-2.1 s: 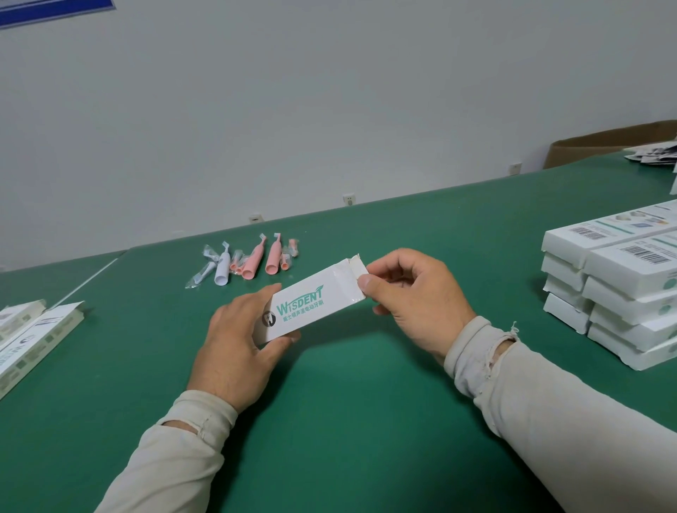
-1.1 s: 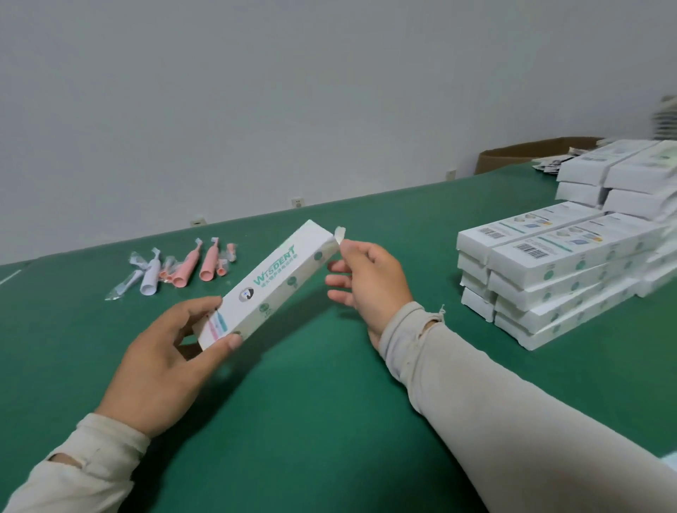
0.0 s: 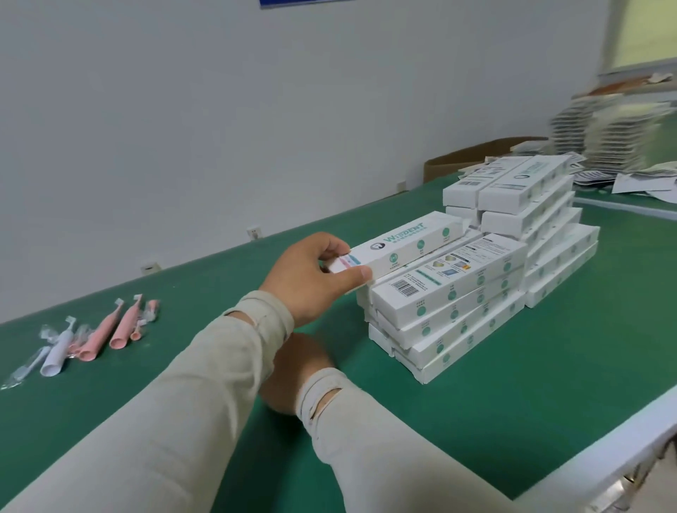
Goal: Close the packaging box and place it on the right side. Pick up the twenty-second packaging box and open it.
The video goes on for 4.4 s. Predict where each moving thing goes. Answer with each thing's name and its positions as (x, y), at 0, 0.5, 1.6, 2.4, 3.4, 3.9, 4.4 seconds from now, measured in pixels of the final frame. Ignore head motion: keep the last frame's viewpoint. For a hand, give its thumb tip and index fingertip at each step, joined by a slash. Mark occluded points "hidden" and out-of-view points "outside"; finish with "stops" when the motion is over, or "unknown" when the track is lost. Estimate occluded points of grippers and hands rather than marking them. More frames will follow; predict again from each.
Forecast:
white Wisdent toothbrush box: (400, 244) (418, 243) stops
white Wisdent toothbrush box: outside outside outside outside (74, 400) (53, 412) (62, 406)
left hand: (366, 268)/(350, 251) (270, 268)/(254, 253) outside outside outside/(63, 369) outside/(55, 388) outside/(73, 382)

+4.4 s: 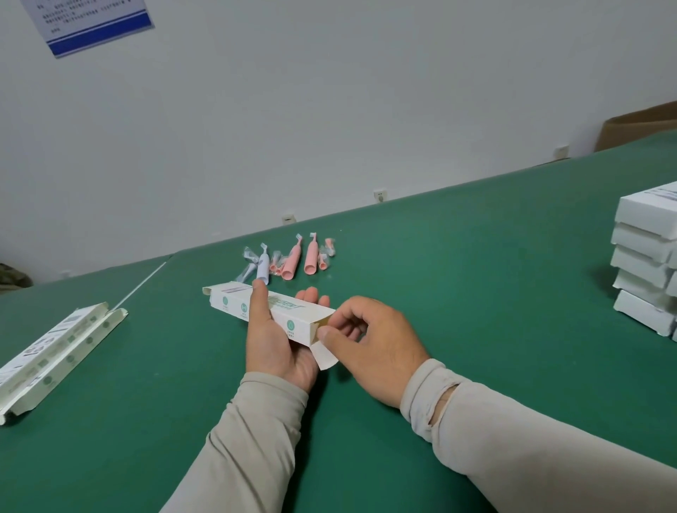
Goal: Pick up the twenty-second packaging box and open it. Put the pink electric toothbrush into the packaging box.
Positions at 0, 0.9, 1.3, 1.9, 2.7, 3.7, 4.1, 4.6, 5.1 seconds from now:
white Wisdent toothbrush box: (273, 311) (273, 313) (284, 305) (287, 282) (325, 299) (239, 275) (242, 278) (290, 279) (340, 279)
pink electric toothbrush: (311, 255) (311, 255) (311, 255) (311, 255) (311, 255) (313, 247) (333, 249) (401, 296) (402, 300)
left hand: (264, 277)/(304, 289) (269, 278)/(307, 294) (287, 271)/(314, 285) (306, 274)/(308, 292) (314, 332)/(303, 296) (231, 308)/(209, 291) (237, 312)/(215, 293) (282, 316)/(266, 294) (329, 318)/(309, 288)
right hand: (320, 330)/(331, 334) (323, 328)/(316, 323) (328, 327)/(333, 327) (376, 288)/(373, 290) (384, 290)/(363, 269) (305, 250)/(303, 237) (323, 260)/(327, 253) (407, 320)/(402, 312) (406, 311)/(431, 313)

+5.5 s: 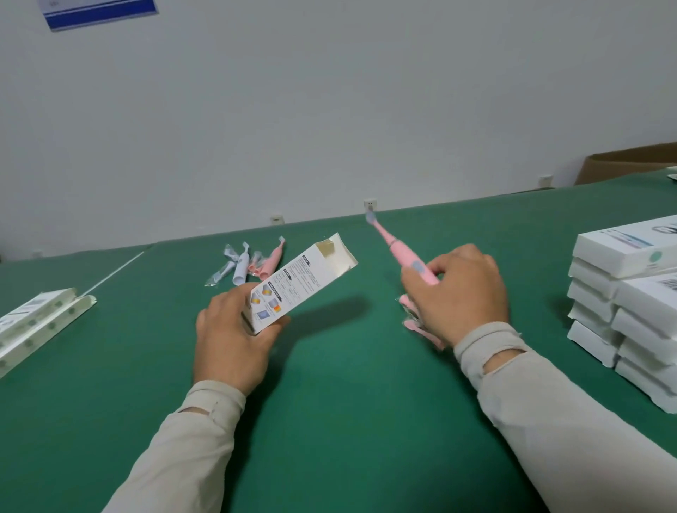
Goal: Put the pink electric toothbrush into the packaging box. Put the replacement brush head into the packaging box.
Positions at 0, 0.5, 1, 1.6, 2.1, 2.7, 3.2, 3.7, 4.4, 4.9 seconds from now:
white Wisdent toothbrush box: (298, 285) (308, 298) (321, 305) (313, 302) (319, 307) stops
pink electric toothbrush: (407, 257) (428, 251) (409, 279) (358, 291) (368, 299) (366, 298) (367, 301) (368, 299) (371, 301) (368, 296)
left hand: (282, 318)/(268, 289) (289, 331)/(278, 296) (303, 337)/(298, 299) (293, 334)/(284, 298) (299, 338)/(295, 301) (302, 336)/(294, 299) stops
right hand: (408, 264)/(423, 284) (402, 260)/(412, 248) (374, 280)/(379, 296) (400, 279)/(396, 267) (390, 288)/(380, 288) (379, 307)/(359, 293) (369, 302)/(368, 302) (375, 300)/(373, 304) (373, 294)/(366, 294) (374, 292)/(369, 287)

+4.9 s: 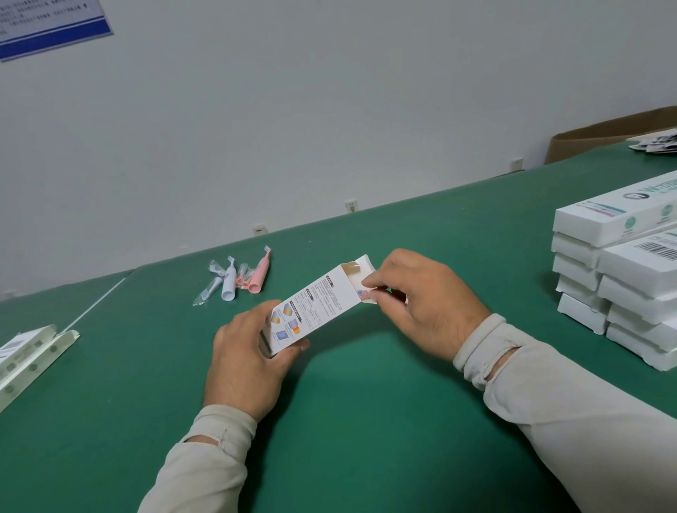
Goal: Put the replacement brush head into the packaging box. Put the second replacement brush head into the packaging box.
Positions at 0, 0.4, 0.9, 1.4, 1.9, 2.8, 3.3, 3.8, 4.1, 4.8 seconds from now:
white Wisdent toothbrush box: (314, 308) (322, 315) (320, 312) (318, 308) (315, 307) (301, 299) (299, 299) (316, 305) (319, 310) (322, 311)
pink electric toothbrush: (363, 295) (372, 307) (370, 302) hidden hidden hidden hidden hidden hidden hidden
wrapped pink replacement brush head: (407, 319) (407, 319) (407, 319) (407, 319) (408, 321) (410, 324) (381, 313) (393, 258) (386, 267) (380, 261)
left hand: (302, 341)/(289, 305) (306, 347)/(295, 310) (308, 342)/(286, 309) (306, 345)/(289, 311) (307, 342)/(289, 311) (287, 335)/(268, 308) (287, 332)/(267, 308) (298, 340)/(282, 309) (302, 343)/(286, 310) (305, 345)/(291, 308)
right hand: (368, 290)/(363, 286) (372, 302)/(365, 309) (372, 299)/(362, 301) (383, 281)/(373, 281) (371, 291)/(355, 292) (415, 327)/(422, 323) (376, 314)/(398, 321) (389, 255)/(400, 234) (386, 270)/(394, 250) (388, 261)/(392, 249)

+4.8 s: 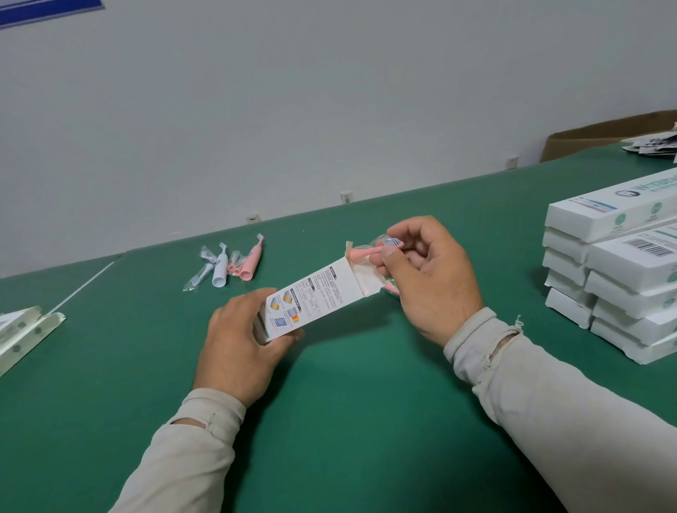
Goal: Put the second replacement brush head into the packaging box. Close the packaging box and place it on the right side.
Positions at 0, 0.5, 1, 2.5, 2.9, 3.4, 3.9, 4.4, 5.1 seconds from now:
white Wisdent toothbrush box: (313, 298) (307, 293) (311, 299) (299, 289) (299, 289) (302, 292) (304, 290) (303, 290) (318, 300)
wrapped pink replacement brush head: (373, 250) (366, 265) (364, 264) hidden hidden hidden hidden hidden hidden
wrapped pink replacement brush head: (392, 289) (392, 289) hidden (395, 304) (380, 245) (369, 279) (360, 283) (380, 249) (388, 266)
left hand: (295, 331)/(283, 295) (290, 327)/(276, 295) (293, 332)/(279, 295) (282, 324)/(262, 296) (281, 323)/(261, 295) (280, 323)/(263, 293) (291, 324)/(272, 295) (283, 323)/(265, 294) (295, 335)/(283, 297)
right hand: (381, 250)/(386, 237) (382, 250)/(382, 246) (382, 256)/(379, 258) (405, 301)/(408, 309) (393, 252)/(384, 246) (383, 277)/(369, 277) (369, 299)/(367, 294) (390, 259)/(390, 260) (405, 261)/(396, 267)

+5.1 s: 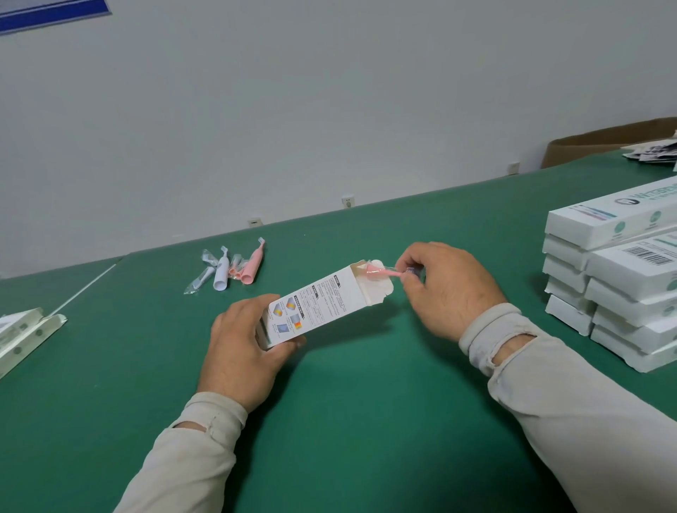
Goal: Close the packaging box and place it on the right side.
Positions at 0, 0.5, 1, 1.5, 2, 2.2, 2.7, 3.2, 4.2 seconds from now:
wrapped pink replacement brush head: (388, 272) (376, 278) (379, 282) (369, 284) (359, 278) hidden hidden hidden hidden
left hand: (296, 339)/(284, 302) (295, 338)/(285, 304) (296, 340)/(284, 303) (299, 341)/(289, 304) (293, 337)/(281, 303) (291, 334)/(278, 303) (306, 346)/(297, 307) (299, 339)/(288, 302) (297, 334)/(283, 299)
right hand: (406, 267)/(397, 273) (393, 269)/(385, 275) (396, 273)/(390, 277) (377, 270)/(372, 275) (359, 286)/(362, 298) (358, 281)/(360, 294) (350, 333)/(353, 346) (372, 299)/(349, 266) (367, 280)/(367, 287)

